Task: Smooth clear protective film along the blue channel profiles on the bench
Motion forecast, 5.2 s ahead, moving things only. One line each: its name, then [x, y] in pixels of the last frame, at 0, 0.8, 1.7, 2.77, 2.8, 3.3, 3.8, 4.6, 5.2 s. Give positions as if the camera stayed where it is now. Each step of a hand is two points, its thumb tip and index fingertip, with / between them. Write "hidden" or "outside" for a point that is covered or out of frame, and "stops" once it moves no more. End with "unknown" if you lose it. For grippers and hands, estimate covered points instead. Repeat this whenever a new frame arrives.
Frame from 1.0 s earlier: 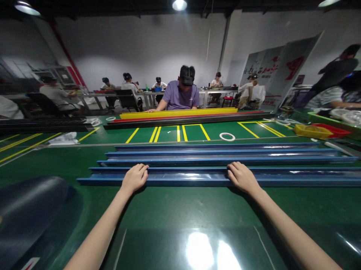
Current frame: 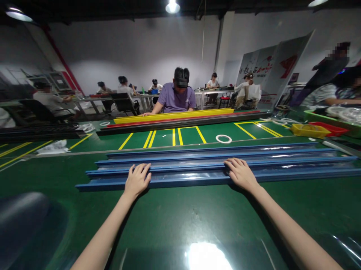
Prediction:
blue channel profile: [209, 177] [212, 170] [216, 170] stops
blue channel profile: [214, 150] [214, 150] [214, 150] [214, 148] [214, 148] [215, 136] [209, 159] [189, 181] [182, 185]
left hand: [149, 173]/[151, 165] [150, 165]/[151, 161] [183, 149]/[183, 145] [188, 150]/[184, 145] [188, 150]/[184, 144] [187, 139]/[182, 128] [187, 172]/[180, 156] [163, 192]/[160, 176] [179, 186]/[179, 178]
right hand: [230, 170]/[223, 163] [226, 163]/[223, 159] [208, 149]/[207, 144] [204, 150]/[209, 146] [204, 150]/[209, 146] [209, 140]/[217, 133] [215, 172]/[223, 158] [189, 196]/[200, 182] [196, 192]/[197, 178]

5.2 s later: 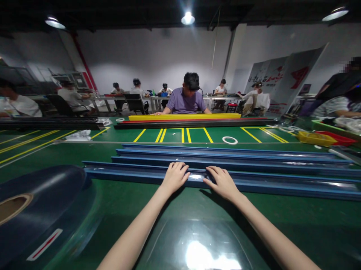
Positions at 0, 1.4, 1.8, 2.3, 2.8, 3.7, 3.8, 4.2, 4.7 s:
blue channel profile: [189, 178] [172, 176] [158, 175] [144, 173] [137, 173] [127, 169] [128, 169] [140, 169] [135, 170]
left hand: [190, 173]/[189, 168] [173, 172]/[174, 167] [159, 169]/[159, 166] [198, 172]/[197, 169] [193, 172]/[192, 169] [172, 169]/[173, 167] [172, 170]/[173, 167] [191, 189]/[190, 190] [192, 247]/[193, 221]
right hand: [204, 180]/[205, 169] [248, 176]/[246, 173] [235, 173]/[234, 175] [213, 171]/[214, 176] [212, 172]/[210, 169] [228, 173]/[226, 174] [229, 173]/[226, 174] [224, 180]/[222, 179] [229, 243]/[227, 220]

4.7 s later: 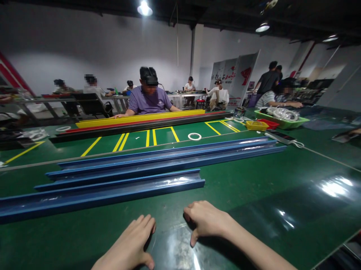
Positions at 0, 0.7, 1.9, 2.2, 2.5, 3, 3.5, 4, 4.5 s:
clear protective film strip: [175, 248] [175, 248] [168, 258] [171, 254] [171, 238] [164, 191] [148, 185] [153, 186] [154, 186]
left hand: [151, 269]/[155, 235] [144, 256]/[149, 246] [154, 242]/[152, 237] [157, 239]/[150, 243] [142, 235]/[135, 243] [118, 189]/[113, 196] [94, 182]/[85, 187] [142, 183]/[145, 177] [147, 186]/[148, 175]
right hand: [188, 248]/[189, 222] [189, 242]/[189, 225] [176, 249]/[175, 228] [182, 237]/[184, 230] [198, 204]/[204, 204] [210, 163]/[219, 164] [180, 171]/[187, 168] [164, 173]/[171, 170] [167, 175]/[168, 174]

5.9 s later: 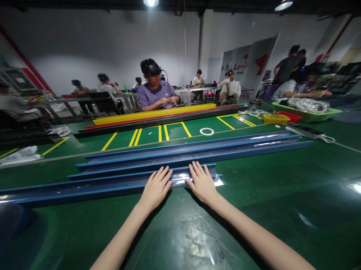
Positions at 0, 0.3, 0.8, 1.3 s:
left hand: [171, 183]/[173, 171] [165, 181]/[167, 170] [161, 180]/[162, 171] [156, 181]/[160, 172]
right hand: [185, 179]/[189, 165] [184, 178]/[186, 165] [184, 181]/[186, 168] [195, 176]/[196, 166]

